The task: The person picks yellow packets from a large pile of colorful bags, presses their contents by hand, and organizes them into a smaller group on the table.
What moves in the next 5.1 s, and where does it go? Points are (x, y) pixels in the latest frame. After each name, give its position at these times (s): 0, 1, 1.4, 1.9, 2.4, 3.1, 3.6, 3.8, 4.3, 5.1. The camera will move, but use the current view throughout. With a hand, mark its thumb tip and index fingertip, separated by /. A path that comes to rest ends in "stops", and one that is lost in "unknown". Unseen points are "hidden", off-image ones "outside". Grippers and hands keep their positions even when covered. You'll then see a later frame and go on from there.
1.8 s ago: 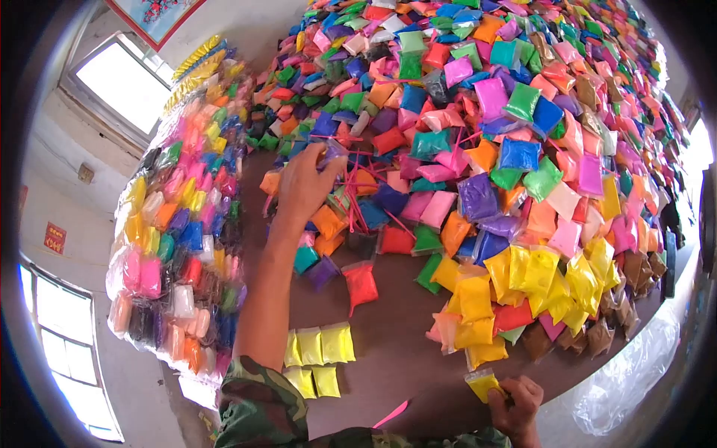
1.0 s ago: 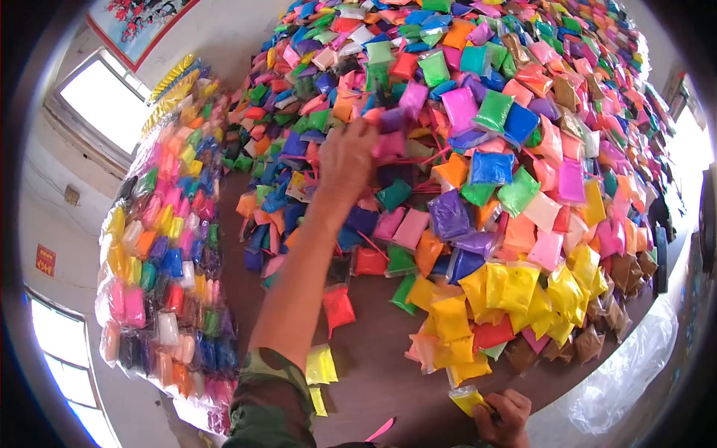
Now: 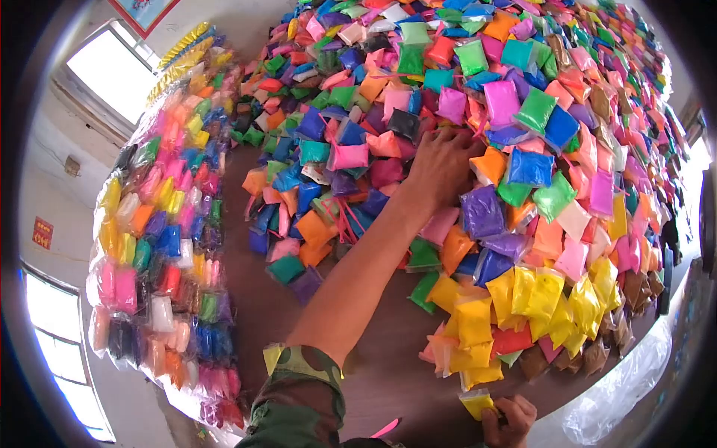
golden yellow packet: hidden hidden hidden (429, 129) (376, 131) (377, 145) (456, 268) (477, 286) (475, 288) (468, 289)
left hand: (468, 179)/(474, 153) (360, 132)/(350, 126) (438, 173)/(449, 152) (413, 141)/(410, 128) (363, 140)/(367, 126) (360, 145)/(355, 131) (433, 256)/(439, 244) (466, 277)/(464, 260) (462, 283)/(455, 264) (433, 147)/(433, 136)

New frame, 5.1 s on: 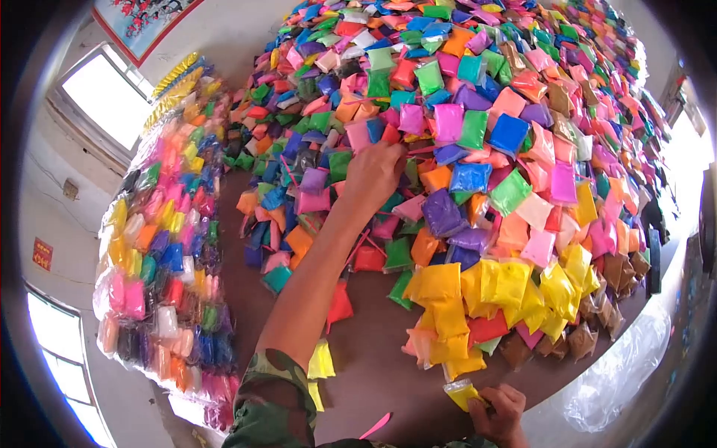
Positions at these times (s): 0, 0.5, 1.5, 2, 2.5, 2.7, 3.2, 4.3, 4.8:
yellow packet: (462, 394) (462, 397) (463, 393) (460, 395) (460, 396) (462, 398) (467, 405) (470, 386) (572, 305)
yellow packet: hidden (404, 136) (331, 237) (351, 391) (415, 407) (431, 398) (456, 397) (471, 397) (571, 297)
left hand: (401, 160)/(400, 151) (388, 142)/(383, 142) (302, 247)/(309, 234) (323, 400)/(328, 391) (391, 417)/(395, 405) (406, 410)/(411, 396) (446, 411)/(443, 396) (460, 417)/(458, 405) (447, 421)/(445, 411)
right hand: (475, 399)/(481, 393) (474, 401)/(481, 397) (473, 401)/(479, 397) (472, 402)/(477, 397) (473, 401)/(475, 398) (473, 403)/(476, 401) (476, 405)/(479, 400) (472, 411)/(483, 394) (577, 317)/(580, 308)

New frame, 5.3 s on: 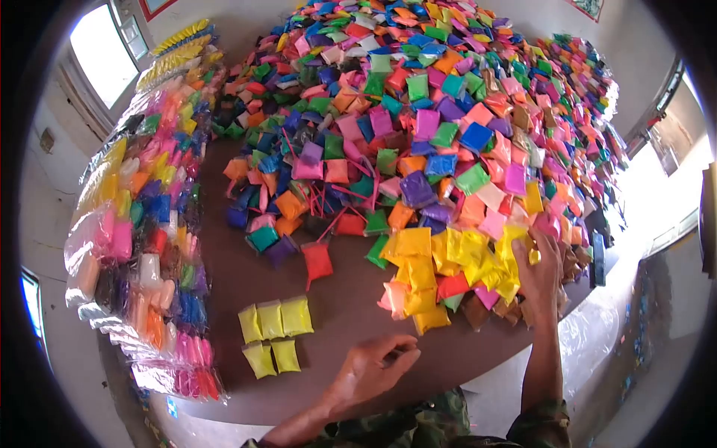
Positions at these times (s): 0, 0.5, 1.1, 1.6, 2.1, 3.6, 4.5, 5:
yellow packet: hidden hidden hidden hidden hidden (372, 109) (308, 102) (310, 110)
left hand: (413, 353)/(410, 343) (365, 151)/(359, 147) (374, 136)/(372, 122) (325, 105)/(323, 90) (370, 129)/(365, 118) (376, 122)/(388, 104) (317, 102)/(299, 84) (312, 96)/(302, 107)
right hand: (518, 246)/(533, 230) (525, 280)/(540, 264) (351, 371)/(346, 369) (345, 371)/(339, 368) stops

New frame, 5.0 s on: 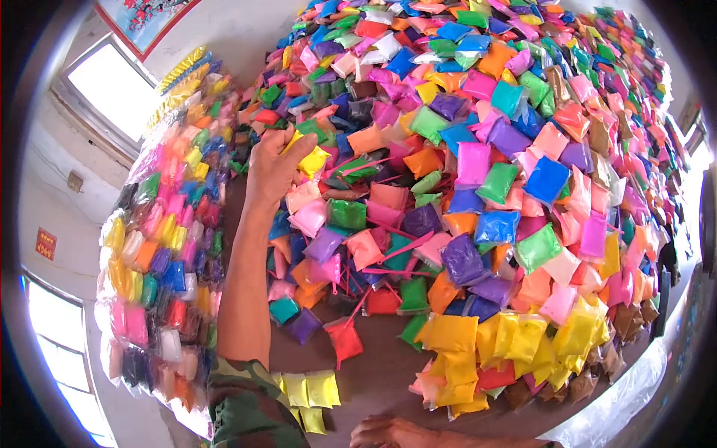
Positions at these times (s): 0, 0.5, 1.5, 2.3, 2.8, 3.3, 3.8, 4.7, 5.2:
yellow packet: (311, 159) (358, 198) hidden (384, 226) stops
golden yellow packet: (428, 92) (428, 92) (428, 92) (428, 92) (428, 92) (433, 101) (437, 107) (332, 252) (405, 203)
left hand: (312, 137)/(306, 150) (352, 162)/(342, 174) (434, 192)/(454, 155) (345, 124)/(341, 96) (449, 137)/(435, 119) (443, 105)/(426, 72) (424, 122)/(415, 122) (323, 250)/(324, 242) (397, 212)/(387, 199)
right hand: outside/(360, 444) outside/(360, 441) outside/(363, 441) outside/(359, 445) outside/(359, 442) outside/(355, 440) outside/(359, 443) outside (337, 439)/(346, 436)

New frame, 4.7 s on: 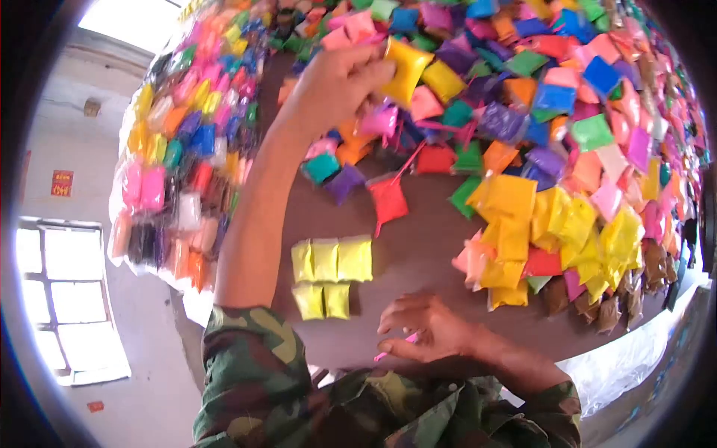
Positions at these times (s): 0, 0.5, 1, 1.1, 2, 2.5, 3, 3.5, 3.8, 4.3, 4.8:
golden yellow packet: (404, 69) (469, 61) (476, 79) stops
yellow packet: hidden hidden hidden hidden outside (476, 17) (451, 12) (328, 241) (374, 289) (405, 290) (489, 181)
left hand: (390, 75)/(388, 75) (463, 64)/(452, 54) (518, 43)/(531, 13) (516, 42)/(524, 9) outside (483, 28)/(477, 12) (448, 29)/outside (327, 267)/(318, 237) (369, 317)/(362, 288) (390, 311)/(391, 297) (482, 198)/(477, 182)
right hand: (383, 350)/(386, 337) (364, 322)/(374, 319) (360, 320)/(362, 309) (361, 321)/(363, 313) (366, 317)/(368, 312) (361, 309)/(365, 302) (366, 311)/(376, 309) (360, 313)/(361, 298) (371, 312)/(368, 295) (406, 307)/(400, 298) (380, 309)/(379, 300)

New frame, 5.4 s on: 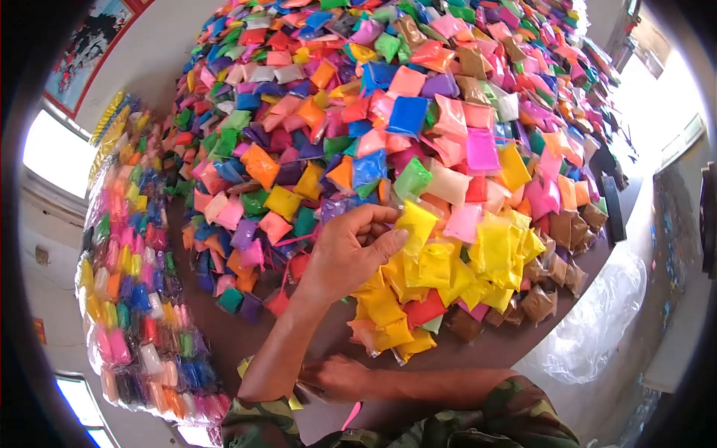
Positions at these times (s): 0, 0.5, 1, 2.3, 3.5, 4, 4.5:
yellow packet: (414, 227) (428, 244) stops
golden yellow packet: hidden hidden hidden hidden (326, 97) (323, 98) (302, 124)
left hand: (404, 234)/(396, 220) (410, 269)/(400, 245) (312, 159)/(308, 154) (251, 101)/(245, 85) (301, 113)/(286, 119) (318, 103)/(305, 111) (297, 145)/(296, 121)

